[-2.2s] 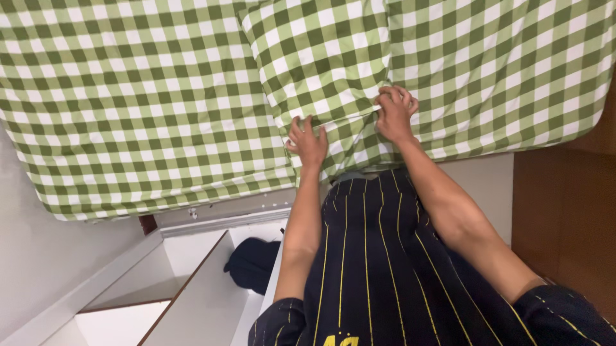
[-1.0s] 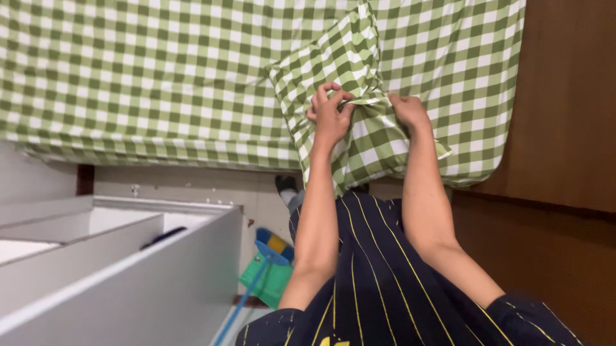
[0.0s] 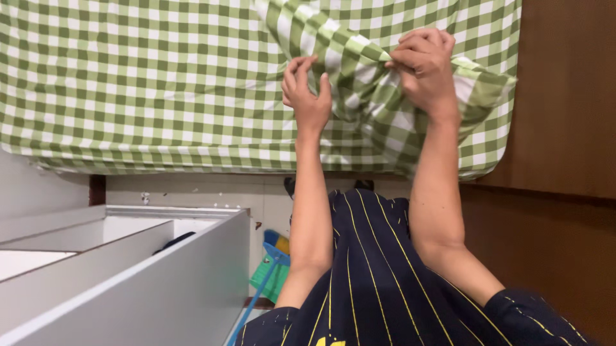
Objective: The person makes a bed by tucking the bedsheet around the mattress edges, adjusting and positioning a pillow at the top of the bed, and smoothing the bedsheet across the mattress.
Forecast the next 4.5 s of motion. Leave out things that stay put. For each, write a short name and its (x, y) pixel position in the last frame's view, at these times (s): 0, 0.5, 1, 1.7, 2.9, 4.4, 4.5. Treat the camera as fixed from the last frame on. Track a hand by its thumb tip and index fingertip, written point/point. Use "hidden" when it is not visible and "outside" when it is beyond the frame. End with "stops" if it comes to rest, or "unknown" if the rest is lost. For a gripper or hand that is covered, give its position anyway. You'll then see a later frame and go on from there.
green checkered pillow: (390, 85) (402, 104) (394, 104) (374, 108) (336, 103) (425, 128) (437, 127)
left hand: (326, 79)/(319, 61) (339, 88)/(340, 83) (373, 106)/(371, 110) (384, 107)/(380, 109) (327, 77)/(325, 84) (376, 85)/(382, 80) (388, 81)/(395, 76)
right hand: (391, 62)/(393, 64) (431, 71)/(419, 68) (439, 56)/(440, 48) (395, 58)/(396, 67) (337, 130)/(349, 125) (485, 120)/(489, 120) (491, 121)/(501, 121)

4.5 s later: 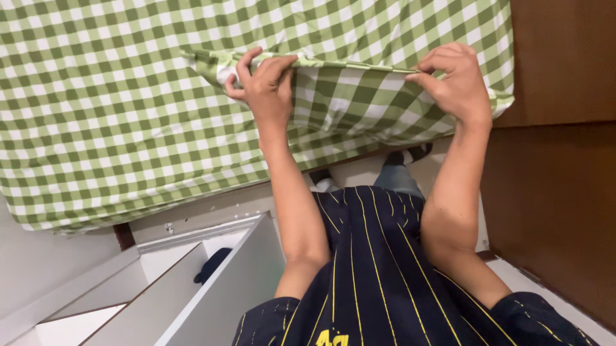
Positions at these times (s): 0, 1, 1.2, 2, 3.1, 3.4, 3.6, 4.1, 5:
green checkered pillow: (358, 98) outside outside outside outside outside outside outside outside
left hand: (293, 65)/(297, 58) outside outside outside outside outside outside outside outside
right hand: (412, 77)/(422, 74) outside outside outside outside outside outside outside outside

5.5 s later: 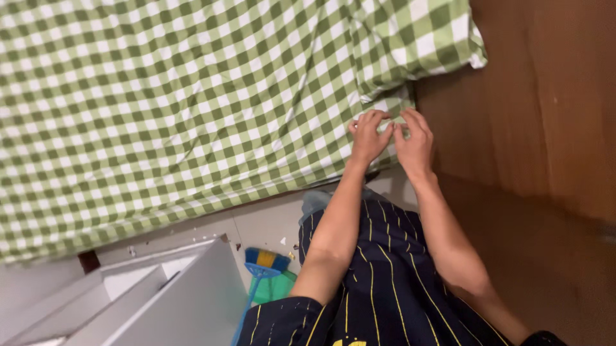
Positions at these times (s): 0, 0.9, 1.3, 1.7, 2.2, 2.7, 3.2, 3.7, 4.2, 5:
green checkered bedsheet: (197, 101) (197, 101) (197, 101) (197, 101) (197, 101) (197, 101) (197, 101) (159, 140) (144, 148) (132, 157)
left hand: (393, 127)/(390, 119) (215, 205)/(205, 196) (151, 244)/(132, 238) (117, 244)/(93, 239) (72, 231)/(54, 224) (120, 200)/(112, 186) (160, 150)/(156, 132) (176, 132)/(170, 116) (133, 157)/(121, 146) (144, 209)/(133, 198)
right hand: (400, 126)/(404, 112) (245, 190)/(249, 172) (176, 215)/(166, 192) (154, 200)/(134, 180) (134, 174)/(126, 151) (169, 194)/(176, 171) (197, 158)/(210, 142) (200, 120)/(211, 108) (134, 154)/(133, 139) (154, 209)/(153, 197)

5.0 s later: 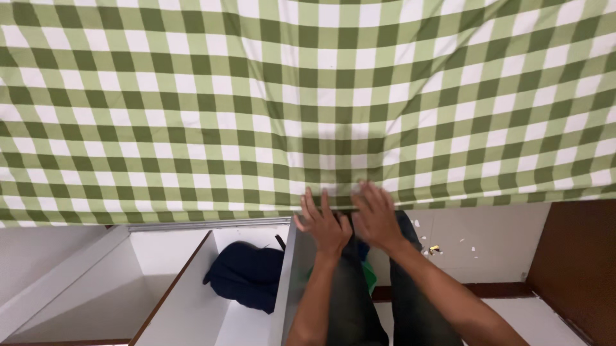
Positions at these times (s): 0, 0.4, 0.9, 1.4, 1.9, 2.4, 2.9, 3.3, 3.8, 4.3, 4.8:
green checkered bedsheet: (308, 106) (333, 79) (381, 73) (414, 64) (383, 86) (317, 154) (293, 160) (288, 167) (300, 169) (301, 172) (268, 37)
left hand: (340, 212)/(324, 191) (408, 116)/(402, 83) (482, 123)/(489, 89) (509, 188)/(520, 160) (447, 221)/(446, 204) (341, 205)/(348, 196) (341, 197)/(344, 188) (333, 207)/(329, 199) (331, 196)/(320, 181) (339, 188)/(326, 175) (339, 213)/(322, 192)
right hand: (356, 215)/(355, 193) (432, 110)/(449, 79) (501, 102)/(533, 75) (527, 169)/(570, 159) (510, 199)/(552, 193) (380, 199)/(377, 194) (373, 194)/(366, 189) (363, 206)/(360, 195) (351, 197)/(353, 177) (349, 192)/(350, 181) (356, 189)/(365, 174)

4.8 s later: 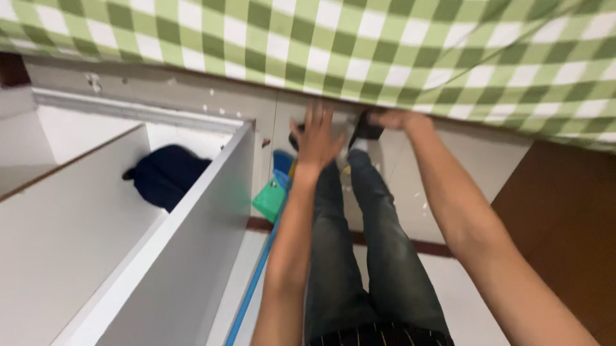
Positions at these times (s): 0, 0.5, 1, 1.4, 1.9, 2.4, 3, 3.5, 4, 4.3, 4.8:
green checkered bedsheet: (337, 46) (337, 46) (337, 46) (337, 46) (337, 46) (337, 46) (337, 46) (337, 46) (337, 46) outside outside
left hand: (344, 135)/(329, 107) (319, 277)/(285, 239) outside unknown
right hand: (364, 119)/(375, 107) (388, 251)/(383, 195) outside unknown

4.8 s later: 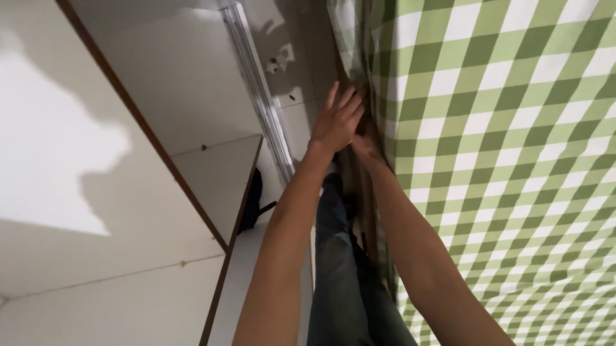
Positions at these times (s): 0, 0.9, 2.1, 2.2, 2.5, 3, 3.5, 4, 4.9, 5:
green checkered bedsheet: (501, 159) (495, 141) (495, 143) (507, 149) (507, 149) (515, 189) (511, 195) (503, 186) (490, 233) (495, 238)
left hand: (356, 114)/(362, 102) (323, 72)/(331, 55) (333, 116)/(329, 85) (348, 149)/(335, 119) (415, 198)/(394, 172) (414, 195)/(399, 179) (447, 212)/(442, 198) (478, 256)/(475, 243) (528, 279)/(542, 272) (536, 287)/(550, 281)
right hand: (343, 122)/(355, 104) (327, 94)/(340, 59) (323, 114)/(330, 83) (350, 155)/(353, 132) (451, 188)/(492, 170) (435, 188)/(472, 170) (448, 203)/(464, 181) (482, 254)/(499, 240) (524, 281)/(542, 274) (533, 286)/(549, 279)

